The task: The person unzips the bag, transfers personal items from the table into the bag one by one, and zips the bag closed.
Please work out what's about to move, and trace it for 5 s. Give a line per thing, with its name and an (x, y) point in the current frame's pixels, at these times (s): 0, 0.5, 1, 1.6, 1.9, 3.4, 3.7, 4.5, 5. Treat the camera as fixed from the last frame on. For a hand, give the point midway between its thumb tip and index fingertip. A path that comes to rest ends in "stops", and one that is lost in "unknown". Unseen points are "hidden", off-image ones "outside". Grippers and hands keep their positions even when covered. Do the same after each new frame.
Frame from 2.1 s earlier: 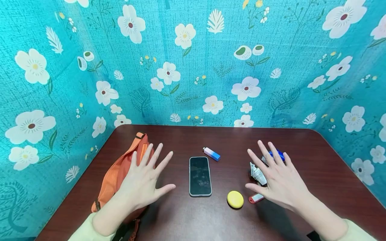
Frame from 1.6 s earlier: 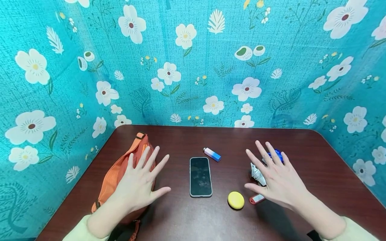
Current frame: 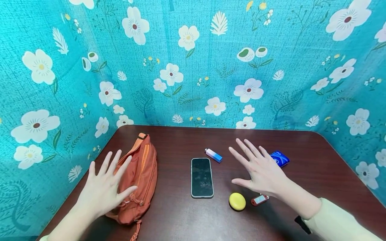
orange waist bag: (134, 181) (134, 181) (134, 181) (134, 181) (134, 181) (139, 182) (145, 180) (158, 178) (170, 175)
left hand: (137, 172) (127, 174) (122, 177) (124, 185) (127, 189) (131, 208) (132, 205) (143, 200) (157, 194)

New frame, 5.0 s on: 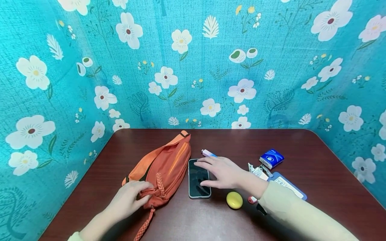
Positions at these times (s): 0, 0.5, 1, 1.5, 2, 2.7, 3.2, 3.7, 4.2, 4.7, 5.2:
right hand: (200, 175) (189, 173) (181, 174) (175, 174) (171, 176) (159, 185) (156, 187) (158, 184) (160, 184) (165, 176) (165, 181)

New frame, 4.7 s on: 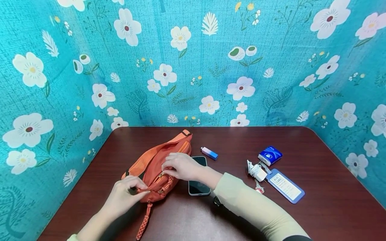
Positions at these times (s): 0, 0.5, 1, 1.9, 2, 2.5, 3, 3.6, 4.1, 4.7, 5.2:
left hand: (151, 192) (152, 192) (152, 193) (151, 195) (150, 196) (150, 199) (151, 198) (151, 198) (157, 182) (169, 163) (170, 167)
right hand: (165, 174) (165, 178) (168, 171) (179, 155) (181, 152) (192, 142) (192, 142) (192, 143) (193, 147) (186, 158) (188, 160)

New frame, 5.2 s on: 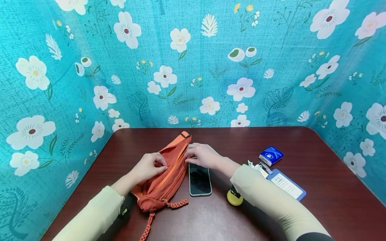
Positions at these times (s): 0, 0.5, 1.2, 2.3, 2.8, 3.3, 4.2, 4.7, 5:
left hand: (171, 168) (168, 163) (166, 163) (157, 162) (168, 162) (165, 162) stops
right hand: (188, 161) (182, 163) (180, 167) (193, 167) (189, 168) (194, 168) (198, 167) (213, 157) (213, 154)

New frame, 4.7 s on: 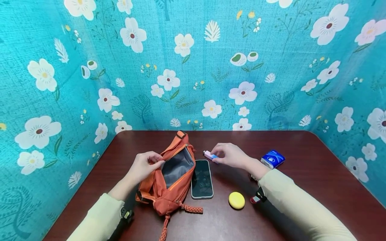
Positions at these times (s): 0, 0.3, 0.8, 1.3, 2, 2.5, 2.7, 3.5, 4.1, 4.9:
pink and blue lighter: (211, 156) (212, 157) (211, 156) (213, 155) (208, 145) (202, 146) (198, 149) (181, 164) (176, 169) (172, 172)
right hand: (215, 159) (215, 156) (215, 158) (219, 156) (213, 147) (207, 148) (202, 151) (186, 164) (181, 167) (203, 163)

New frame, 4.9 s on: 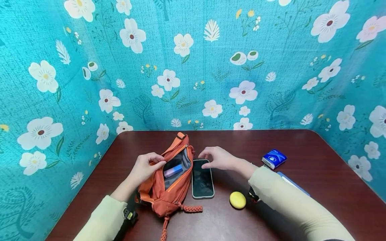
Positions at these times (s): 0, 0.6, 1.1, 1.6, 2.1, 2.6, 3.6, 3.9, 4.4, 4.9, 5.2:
black smartphone in pale case: (203, 179) (203, 179) (205, 181) (207, 183) (207, 183) (207, 182) (209, 179) (211, 176) (214, 174) stops
right hand: (203, 163) (209, 167) (209, 170) (212, 168) (206, 177) (202, 182) (211, 179) (216, 176) (220, 174) (217, 170) (216, 174)

